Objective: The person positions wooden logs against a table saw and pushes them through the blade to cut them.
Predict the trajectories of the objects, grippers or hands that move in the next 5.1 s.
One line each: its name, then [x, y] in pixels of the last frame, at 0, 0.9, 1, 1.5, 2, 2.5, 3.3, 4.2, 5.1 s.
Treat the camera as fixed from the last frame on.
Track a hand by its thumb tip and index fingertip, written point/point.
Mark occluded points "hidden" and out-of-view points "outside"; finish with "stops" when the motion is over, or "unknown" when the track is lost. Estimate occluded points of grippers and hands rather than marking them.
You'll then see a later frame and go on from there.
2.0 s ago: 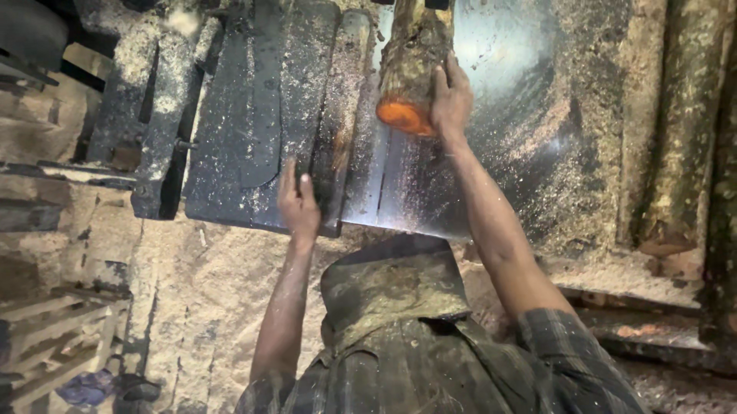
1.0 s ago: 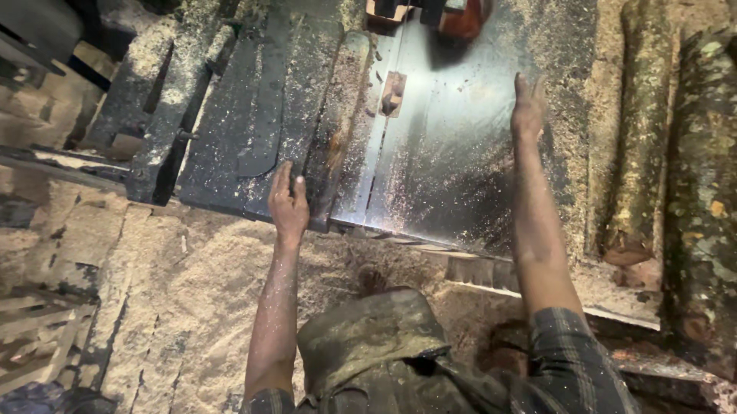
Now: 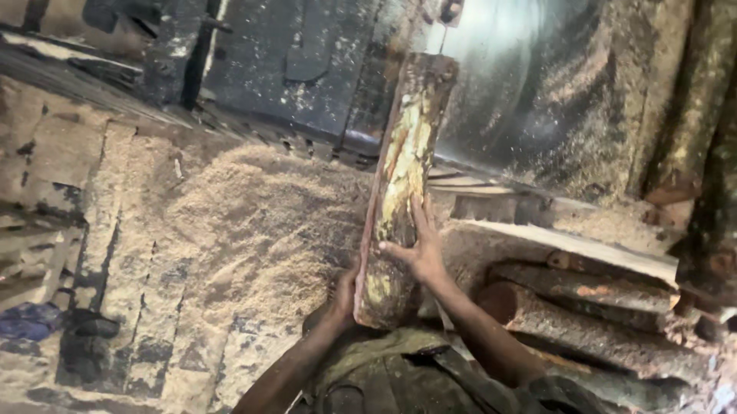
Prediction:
short log with orange cut end: [403, 190] [432, 86] [435, 77] [434, 70] [446, 2] [432, 19] hidden hidden hidden
slim mossy log: [697, 98] [697, 98] [697, 98] [697, 98] [697, 98] [697, 98] [619, 131] [436, 208] [424, 164]
left hand: [360, 259]/[385, 262] [399, 189]/[387, 145] [400, 183]/[388, 139] [378, 156]/[381, 124] [393, 68]/[393, 47] [381, 37]/[395, 38] [482, 197]/[474, 190] [390, 364]/[399, 336] [384, 348]/[391, 307]
right hand: [383, 249]/[418, 197] [409, 134]/[443, 88] [411, 120]/[447, 75] [462, 159]/[454, 148] [482, 86]/[479, 73] [525, 73]/[539, 56] [497, 205]/[539, 196] [371, 331]/[429, 288] [371, 297]/[426, 252]

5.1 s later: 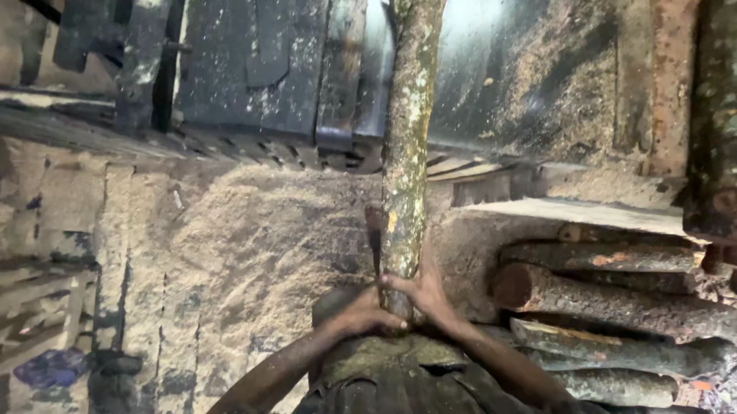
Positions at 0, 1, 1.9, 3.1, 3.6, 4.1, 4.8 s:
slim mossy log: [409, 132] [418, 42] outside outside [505, 5] [427, 145] [404, 138]
left hand: [403, 326]/[407, 286] [412, 234]/[411, 205] [423, 118]/[417, 109] [296, 69]/[259, 52] [326, 88]/[292, 69] [402, 313]/[380, 245] [386, 329]/[372, 262]
right hand: [383, 277]/[431, 225] [394, 193]/[442, 142] [409, 74]/[448, 29] [512, 8]/[519, 1] [486, 59]/[501, 42] [394, 287]/[426, 232] [389, 302]/[422, 245]

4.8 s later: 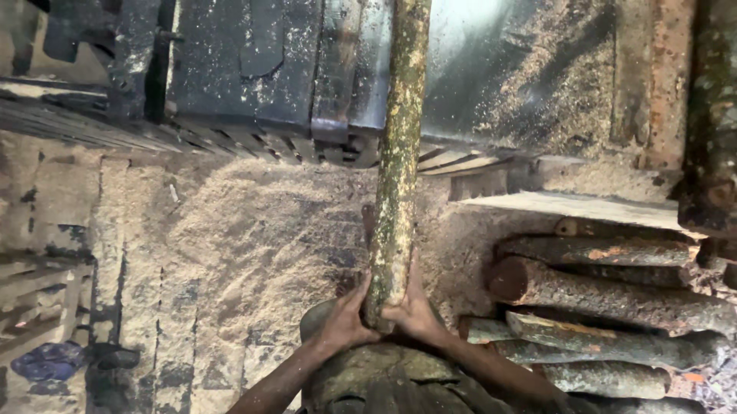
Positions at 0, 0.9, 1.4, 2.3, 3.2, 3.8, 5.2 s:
slim mossy log: [401, 144] [417, 51] outside outside [504, 73] [369, 121] [390, 1]
flat dark metal strip: [263, 39] [263, 39] [263, 39] [286, 43] [339, 50] stops
left hand: [380, 337]/[366, 269] [399, 240]/[385, 180] [409, 158]/[397, 115] [304, 158]/[289, 153] [294, 132]/[288, 138] [364, 312]/[334, 263] [373, 78]/[361, 61]
right hand: [383, 311]/[417, 252] [406, 211]/[436, 157] [406, 125]/[440, 64] [334, 149]/[324, 150] [491, 100]/[515, 63] [350, 195]/[383, 146] [424, 133]/[434, 103]

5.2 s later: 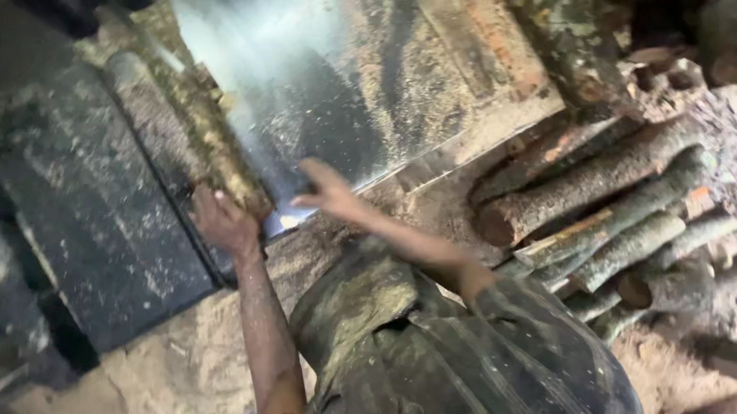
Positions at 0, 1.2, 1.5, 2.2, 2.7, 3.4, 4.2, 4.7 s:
thick lichen-spotted log: [570, 46] [570, 46] [570, 46] [570, 46] [570, 46] [452, 75] [465, 105] [496, 115]
left hand: [217, 190]/[201, 177] outside outside [29, 163]/[16, 160] [261, 251]/[243, 239] [431, 145]/[391, 114] [508, 277]/[512, 243] [533, 235]/[536, 199]
right hand: [295, 204]/[294, 169] [370, 282]/[384, 277] [342, 376]/[342, 384] [456, 281]/[454, 279] [636, 154]/[609, 165] [440, 165]/[450, 151] [516, 245]/[515, 226] [586, 233]/[559, 218]

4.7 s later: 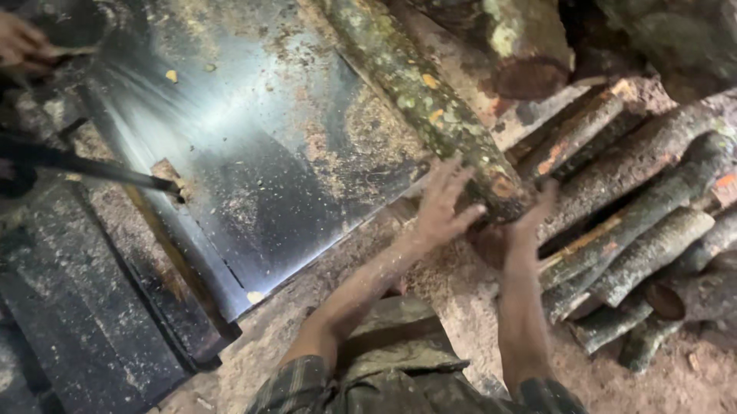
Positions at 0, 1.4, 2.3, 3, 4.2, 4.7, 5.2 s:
thick lichen-spotted log: [415, 92] [375, 99] [315, 238] [317, 330] [267, 299] [230, 276] [179, 263]
left hand: [481, 216]/[474, 177] [426, 262]/[421, 249] [368, 338]/[375, 316] outside [394, 409]/[367, 386] [360, 374]/[340, 352] [325, 339]/[307, 323]
right hand: [543, 188]/[516, 175] [495, 209]/[482, 186] [394, 373]/[388, 292] outside/[416, 379] outside/[386, 342] [364, 393]/[346, 318] [320, 366]/[299, 292]

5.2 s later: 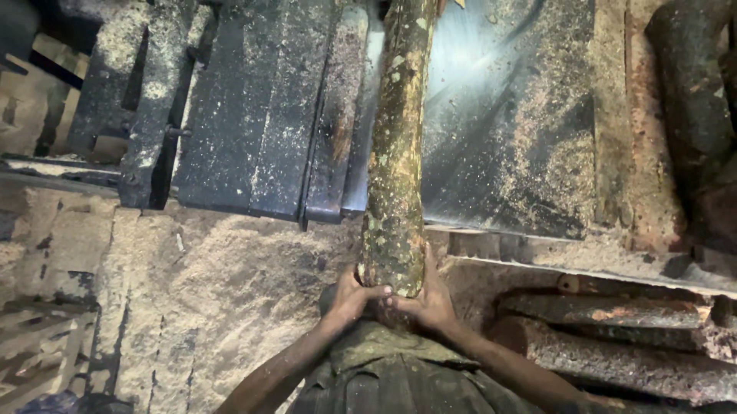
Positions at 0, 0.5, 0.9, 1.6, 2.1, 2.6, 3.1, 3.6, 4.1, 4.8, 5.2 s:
thick lichen-spotted log: [398, 138] [399, 112] [414, 97] [428, 30] [503, 6] [469, 95] [449, 166] [395, 316] [382, 281] [392, 216] [398, 178]
flat dark metal strip: [319, 115] [319, 115] [319, 115] [322, 110] [326, 43] [266, 120] stops
left hand: [388, 290]/[378, 267] [395, 230]/[382, 209] [376, 210]/[363, 198] [300, 207]/[299, 221] [328, 112]/[314, 114] [374, 231]/[355, 206] [400, 240]/[414, 241] outside/[362, 391] [364, 408]/[346, 360] [368, 364]/[357, 321] [376, 308]/[361, 273]
right hand: [388, 300]/[422, 240] [398, 240]/[432, 185] [410, 192]/[444, 143] [450, 51]/[476, 39] [360, 158]/[372, 136] [454, 142]/[484, 110] [406, 237]/[447, 196] outside/[417, 391] outside/[408, 361] [372, 380]/[413, 319] [378, 321]/[415, 268]

